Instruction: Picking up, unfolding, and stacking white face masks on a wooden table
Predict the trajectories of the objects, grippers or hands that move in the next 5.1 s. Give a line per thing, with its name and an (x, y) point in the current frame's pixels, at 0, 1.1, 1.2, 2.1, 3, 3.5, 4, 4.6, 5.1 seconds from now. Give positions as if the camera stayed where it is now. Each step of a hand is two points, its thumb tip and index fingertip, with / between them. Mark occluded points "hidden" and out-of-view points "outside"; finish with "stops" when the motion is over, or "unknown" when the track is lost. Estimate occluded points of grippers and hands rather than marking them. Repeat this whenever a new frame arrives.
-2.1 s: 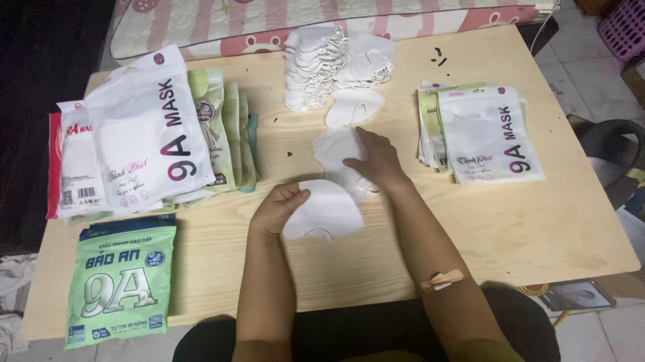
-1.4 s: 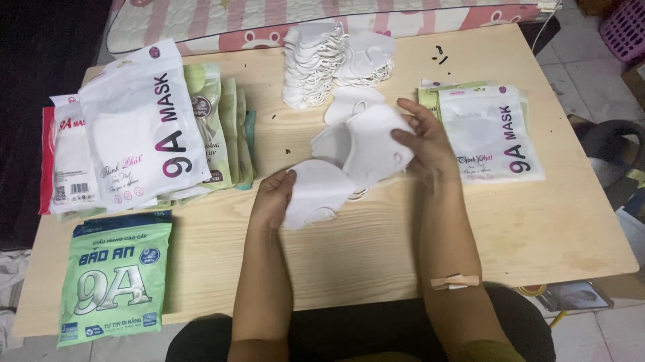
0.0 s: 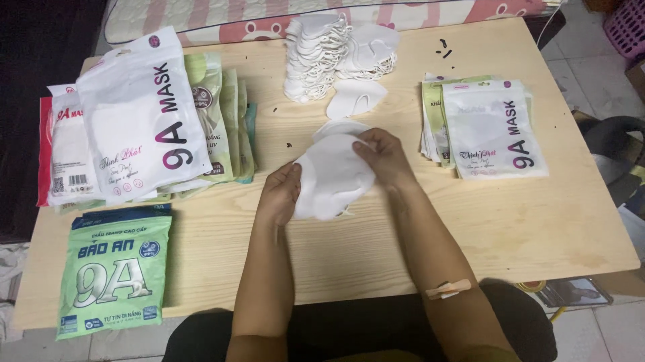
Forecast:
stack of white face masks: (314, 196) (335, 189) (333, 186) (330, 200) (332, 234) (330, 201) (325, 194) (312, 188) (324, 188)
white face mask: (338, 173) (335, 187) (333, 185) hidden hidden hidden hidden hidden hidden
white face mask: (356, 98) (364, 89) (349, 120) (331, 196) (332, 233) (330, 199) (326, 191) hidden hidden
white face mask: hidden hidden hidden hidden hidden (352, 146) (360, 146) (363, 174) (328, 178)
left hand: (297, 165)/(308, 163) (310, 167)/(320, 170) (307, 165)/(317, 167) (314, 172)/(324, 175) (321, 204)/(328, 207) (307, 177)/(314, 178) (305, 172)/(311, 171) (299, 165)/(305, 160) (299, 164)/(308, 161)
right hand: (353, 143)/(355, 137) (371, 98)/(372, 93) (369, 120)/(369, 113) (329, 170)/(329, 164) (337, 152)/(345, 118) (354, 156)/(372, 125) (370, 137)/(377, 121) (377, 140)/(383, 121) (340, 154)/(342, 144)

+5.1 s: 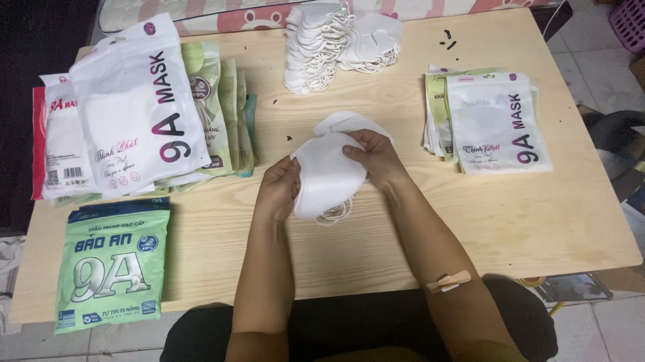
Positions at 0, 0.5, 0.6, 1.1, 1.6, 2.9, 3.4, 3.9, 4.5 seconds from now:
white face mask: (329, 173) (326, 172) (326, 172) (329, 171) (327, 169) (314, 179) (314, 183) (311, 180) hidden
white face mask: hidden hidden hidden hidden hidden (352, 138) (352, 138) (372, 148) (320, 183)
left hand: (299, 159)/(308, 156) (292, 160)/(301, 156) (293, 159)/(303, 156) (295, 161)/(302, 155) (293, 157)/(300, 152) (291, 166)/(270, 133) (300, 171)/(305, 157) (295, 166)/(298, 150) (302, 161)/(309, 155)
right hand: (341, 149)/(343, 139) (343, 147)/(347, 136) (342, 147)/(347, 137) (349, 142)/(353, 135) (346, 140)/(349, 138) (358, 147)/(378, 116) (375, 132)/(375, 124) (392, 121)/(400, 111) (338, 149)/(339, 143)

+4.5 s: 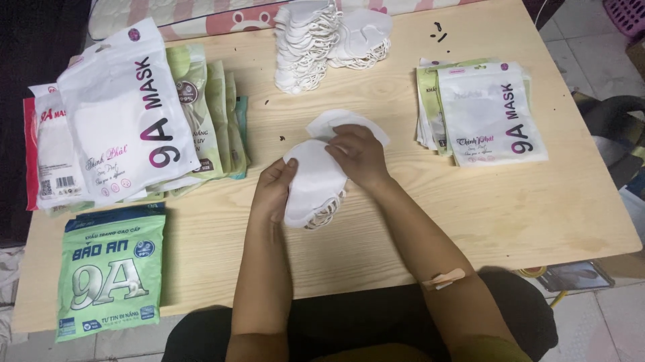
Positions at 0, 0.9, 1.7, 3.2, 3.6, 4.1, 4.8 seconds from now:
white face mask: (345, 123) (343, 133) (360, 125) (308, 182) hidden hidden hidden
white face mask: hidden hidden hidden (359, 125) (314, 180) stops
left hand: (295, 160)/(302, 154) (288, 161)/(293, 154) (302, 167)/(303, 158) (286, 158)/(292, 158) (281, 153)/(295, 157) (286, 158)/(292, 157) (290, 159)/(296, 158)
right hand: (331, 146)/(332, 141) (358, 129)/(364, 118) (383, 111)/(390, 108) (378, 116)/(388, 96) (322, 164)/(323, 136) (357, 138)/(367, 117) (363, 143)/(371, 122)

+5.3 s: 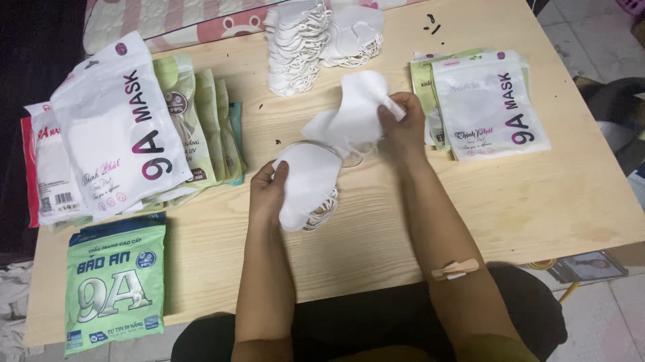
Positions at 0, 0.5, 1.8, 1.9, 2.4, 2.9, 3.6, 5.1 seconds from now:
white face mask: (361, 111) (311, 172) (303, 182) (303, 181) hidden hidden hidden hidden
white face mask: hidden (338, 121) (357, 112) (368, 101) (326, 165) (310, 179) (310, 181) hidden
white face mask: hidden hidden (314, 133) (314, 133) (314, 133) (321, 129) (353, 112) (302, 173)
left hand: (283, 162)/(289, 160) (274, 159)/(287, 157) (281, 167)/(284, 155) (280, 166)/(283, 154) (273, 153)/(290, 153) (284, 158)/(290, 158) (283, 158)/(287, 156) (279, 152)/(292, 152)
right hand: (384, 107)/(393, 99) (319, 157)/(321, 127) (384, 110)/(383, 109) (394, 100)/(392, 98) (355, 141)/(352, 137) (344, 123)/(342, 121) (379, 102)/(392, 86) (327, 134)/(319, 137)

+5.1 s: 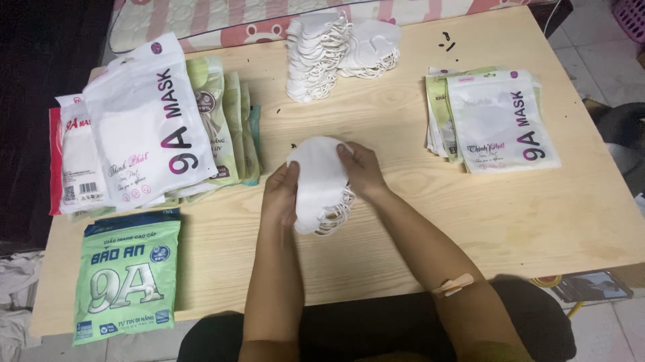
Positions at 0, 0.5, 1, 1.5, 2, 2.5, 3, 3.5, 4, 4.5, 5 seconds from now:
stack of white face masks: (321, 186) (327, 185) (328, 187) (328, 185) (330, 187) (329, 187) (330, 190) (328, 191) (330, 193) stops
white face mask: (321, 181) (323, 173) (321, 172) (322, 179) (326, 182) (330, 182) (336, 183) hidden hidden hidden hidden
small pile of white face masks: (371, 49) (371, 49) (377, 52) (377, 122) (395, 129) stops
white face mask: hidden hidden hidden hidden hidden (384, 156) (380, 162) (371, 153) (340, 185) (335, 192) (333, 197)
left hand: (294, 160)/(306, 160) (301, 162)/(309, 165) (302, 163)/(311, 166) (300, 160)/(310, 163) (307, 158)/(314, 163) (308, 162)/(315, 164) (311, 160)/(317, 164) (311, 163)/(317, 165) (312, 161)/(319, 165) (318, 163)/(327, 166) (309, 158)/(323, 170)
right hand: (341, 145)/(332, 148) (360, 82)/(367, 48) (372, 88)/(367, 68) (382, 172)/(378, 148) (384, 134)/(393, 102) (394, 128)/(400, 108) (386, 143)/(390, 129) (376, 142)/(381, 131) (349, 157)/(352, 148) (335, 166)/(334, 143) (336, 163)/(338, 156)

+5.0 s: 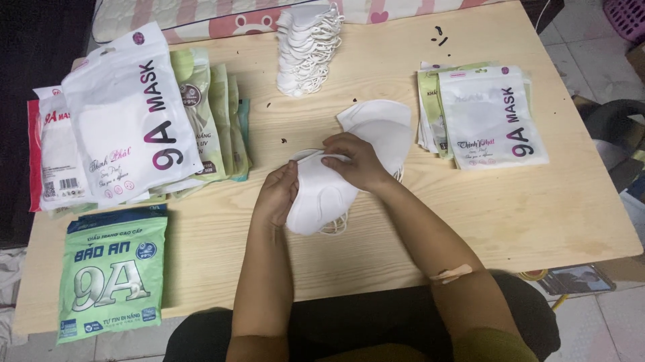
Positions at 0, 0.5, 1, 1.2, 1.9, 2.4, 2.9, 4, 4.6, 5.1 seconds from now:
white face mask: (384, 145) (384, 145) (371, 156) (372, 154) (324, 185) (319, 187) (333, 184) (316, 186) (316, 186) hidden
white face mask: hidden hidden hidden hidden (373, 126) (373, 126) (373, 126) (373, 126) (363, 141) (313, 210)
left hand: (296, 155)/(310, 167) (305, 163)/(315, 163) (297, 163)/(304, 155) (298, 164)/(303, 158) (297, 159)/(306, 158) (285, 157)/(296, 173) (292, 162)/(298, 167) (299, 163)/(302, 163) stops
right hand: (324, 160)/(326, 153) (315, 167)/(308, 151) (367, 145)/(379, 113) (374, 136)/(380, 116) (328, 158)/(333, 140) (327, 157)/(333, 152) (340, 155)/(345, 145) (373, 137)/(400, 92) (381, 120)/(377, 127) (313, 188)/(316, 173)

